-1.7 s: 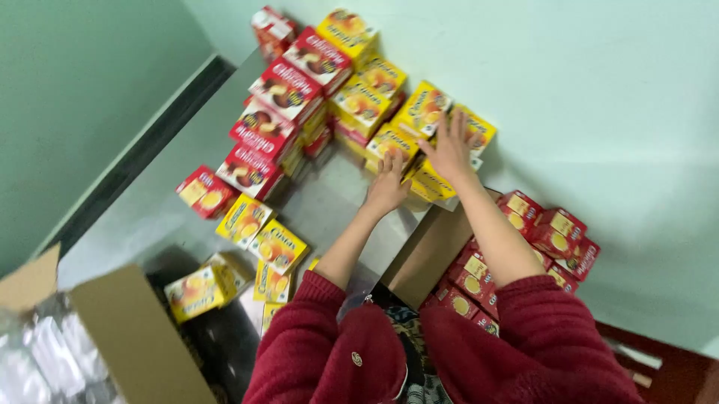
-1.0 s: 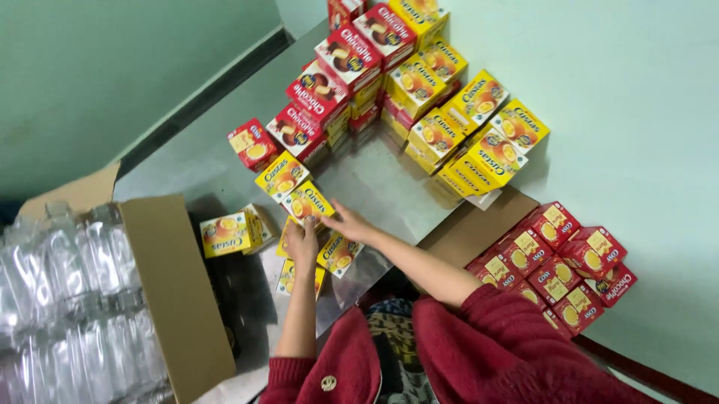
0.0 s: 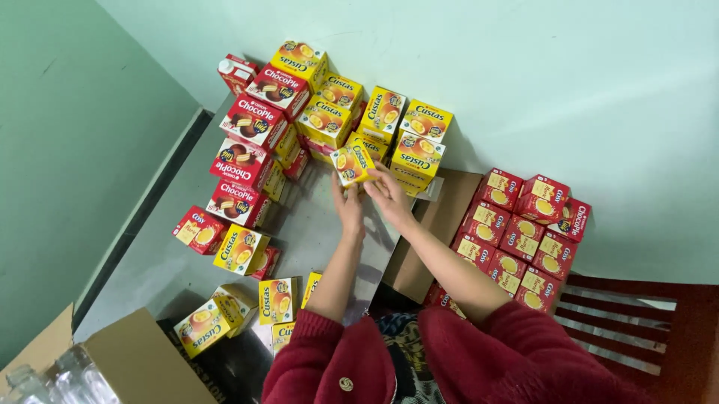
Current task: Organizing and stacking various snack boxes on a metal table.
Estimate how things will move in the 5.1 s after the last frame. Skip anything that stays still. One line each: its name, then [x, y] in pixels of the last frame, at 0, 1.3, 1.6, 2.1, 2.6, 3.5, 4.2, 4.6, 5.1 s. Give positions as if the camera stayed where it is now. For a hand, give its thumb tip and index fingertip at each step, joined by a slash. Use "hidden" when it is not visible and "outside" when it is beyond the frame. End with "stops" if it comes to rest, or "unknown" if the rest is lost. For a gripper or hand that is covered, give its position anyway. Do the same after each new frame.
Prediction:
yellow Custas box: [353, 163] [368, 149] stops
yellow Custas box: [277, 301] [277, 301] [277, 301] [274, 299] [292, 277] [356, 235] [354, 195] [383, 111] [392, 95]
yellow Custas box: [312, 288] [312, 288] [312, 288] [307, 312] [329, 274] [433, 116] [436, 112] stops
left hand: [353, 182]/[333, 172] [378, 193]/[359, 181] [323, 241]/[300, 230] [299, 311]/[263, 300] [312, 291]/[269, 276] [366, 255]/[326, 223] [367, 220]/[322, 184] [364, 146]/[365, 86] [370, 126]/[393, 100]
right hand: [362, 183]/[365, 170] [370, 179]/[372, 162] [336, 235]/[336, 208] [333, 301]/[298, 291] [341, 290]/[331, 255] [423, 135]/[441, 105] [431, 134]/[442, 109] stops

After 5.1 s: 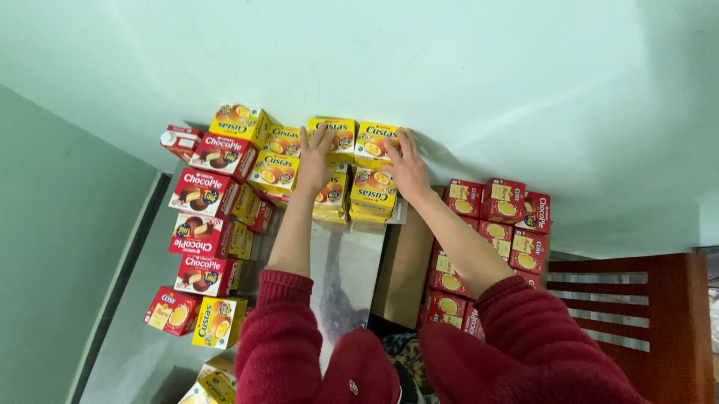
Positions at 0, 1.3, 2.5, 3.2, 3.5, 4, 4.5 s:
yellow Custas box: hidden outside [318, 280] [318, 174] stops
yellow Custas box: [209, 391] [209, 391] [209, 391] [209, 391] [209, 391] [209, 391] outside
yellow Custas box: [222, 368] [222, 368] [222, 368] [222, 368] [222, 368] [222, 368] [218, 396]
left hand: [320, 167]/[335, 138] [325, 384]/[270, 397] [329, 283]/[288, 280] [339, 202]/[318, 188] [334, 243]/[316, 229] [278, 361]/[245, 379] outside
right hand: [381, 163]/[383, 137] [316, 340]/[289, 322] [331, 271]/[333, 244] [342, 208]/[346, 179] [343, 233]/[348, 207] [308, 313]/[301, 290] [293, 357]/[283, 337]

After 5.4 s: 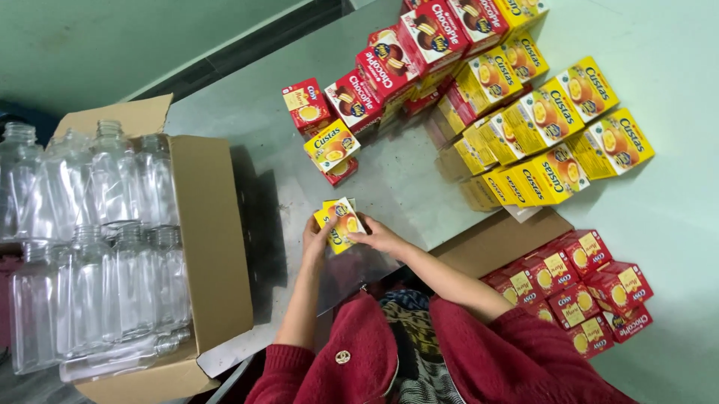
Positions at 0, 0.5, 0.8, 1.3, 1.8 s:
yellow Custas box: [339, 224] [363, 222] [398, 205] [528, 184] [561, 161]
yellow Custas box: [330, 208] [350, 206] [367, 217] [398, 216] [418, 217]
left hand: [340, 213]/[321, 209] [326, 205]/[337, 205] [380, 211]/[341, 198] [404, 238]/[384, 190] [413, 241]/[408, 189]
right hand: [339, 237]/[353, 216] [365, 236]/[373, 213] [408, 215]/[414, 197] [549, 194]/[565, 183] [595, 193]/[622, 186]

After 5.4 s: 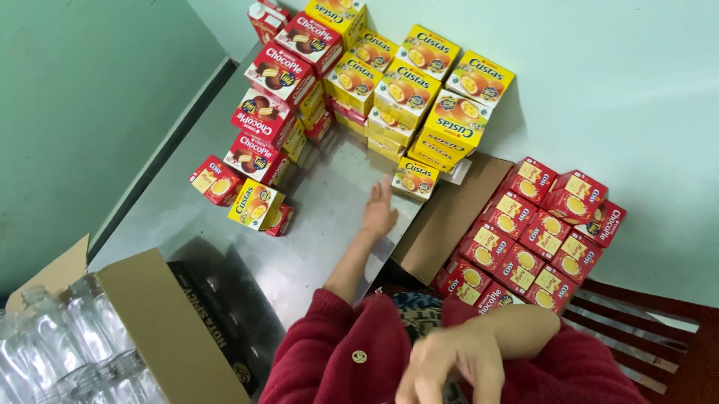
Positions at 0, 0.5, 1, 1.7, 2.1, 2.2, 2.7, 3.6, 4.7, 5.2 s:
yellow Custas box: [256, 205] [264, 197] [313, 201] [376, 198] [371, 178] [380, 176] [380, 169] stops
red Cosy Marie biscuit box: [279, 220] [279, 220] [279, 220] [279, 220] [279, 220] [279, 220] [279, 220] [288, 220] [437, 218] [525, 229]
left hand: [392, 210]/[383, 174] [280, 220]/[240, 192] [322, 222]/[299, 188] [372, 201]/[352, 194] [366, 179]/[349, 178] [370, 176]/[357, 175] [365, 200]/[343, 179] [313, 233]/[263, 211] [430, 231]/[408, 205] [491, 262]/[497, 225]
right hand: outside [359, 214]/[353, 206] [367, 207]/[373, 202] [382, 204]/[394, 189] [401, 202]/[407, 196] [401, 198]/[405, 196] [391, 205]/[391, 198] [337, 222]/[346, 205] [440, 227]/[447, 212] [527, 236]/[529, 235]

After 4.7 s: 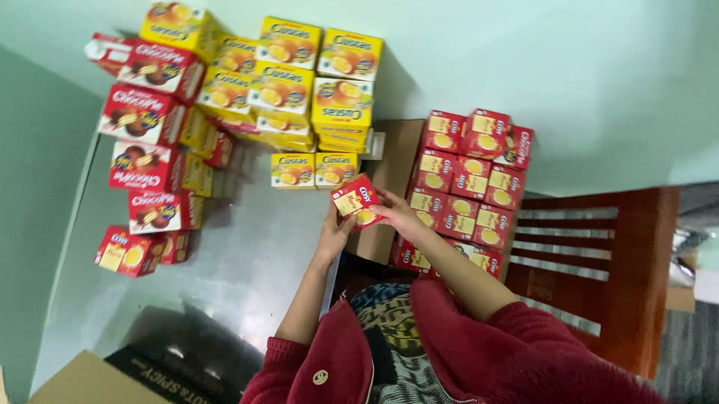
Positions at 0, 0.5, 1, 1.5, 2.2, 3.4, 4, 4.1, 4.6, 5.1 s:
red Cosy Marie biscuit box: [357, 202] [440, 182] [474, 175] stops
red Cosy Marie biscuit box: [125, 251] [125, 251] [125, 251] [125, 251] [125, 251] [128, 249] [229, 250] [240, 241] [327, 201] [413, 161]
left hand: [359, 215]/[333, 197] [425, 221]/[419, 185] [458, 222]/[453, 183] [441, 238]/[447, 205] [337, 230]/[321, 208] [160, 240]/[108, 267] [256, 250]/[209, 257] [272, 243]/[215, 244] [328, 211]/[305, 195] [412, 169]/[385, 155]
right hand: [368, 207]/[372, 189] [448, 185]/[453, 182] [466, 197]/[491, 184] [449, 211]/[470, 186] [353, 229]/[350, 198] [275, 253]/[267, 229] [249, 249]/[250, 225] [250, 245]/[251, 217] [334, 196]/[335, 179] [433, 177]/[444, 162]

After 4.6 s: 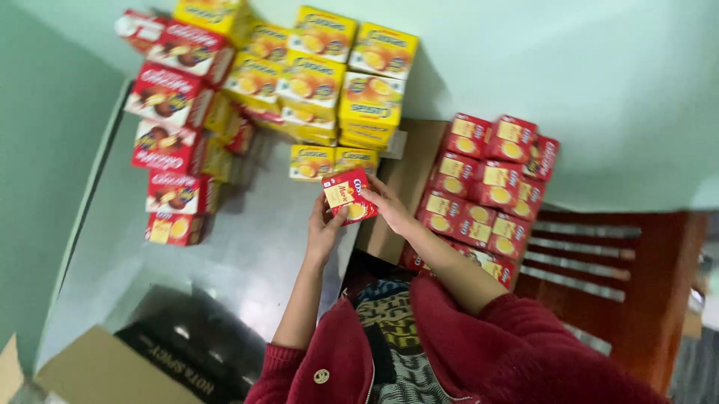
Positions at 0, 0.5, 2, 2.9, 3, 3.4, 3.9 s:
red Cosy Marie biscuit box: [349, 195] [438, 162] [475, 130] stops
left hand: [350, 205]/[327, 187] [436, 170]/[410, 153] [439, 201]/[453, 172] [212, 197]/[152, 190] [209, 179]/[139, 167] [217, 99]/[150, 52] [233, 84]/[171, 41]
right hand: [357, 190]/[358, 173] [457, 180]/[469, 166] [448, 191]/[467, 162] [272, 221]/[266, 185] [251, 202]/[251, 163] [191, 90]/[229, 82] [190, 55]/[220, 72]

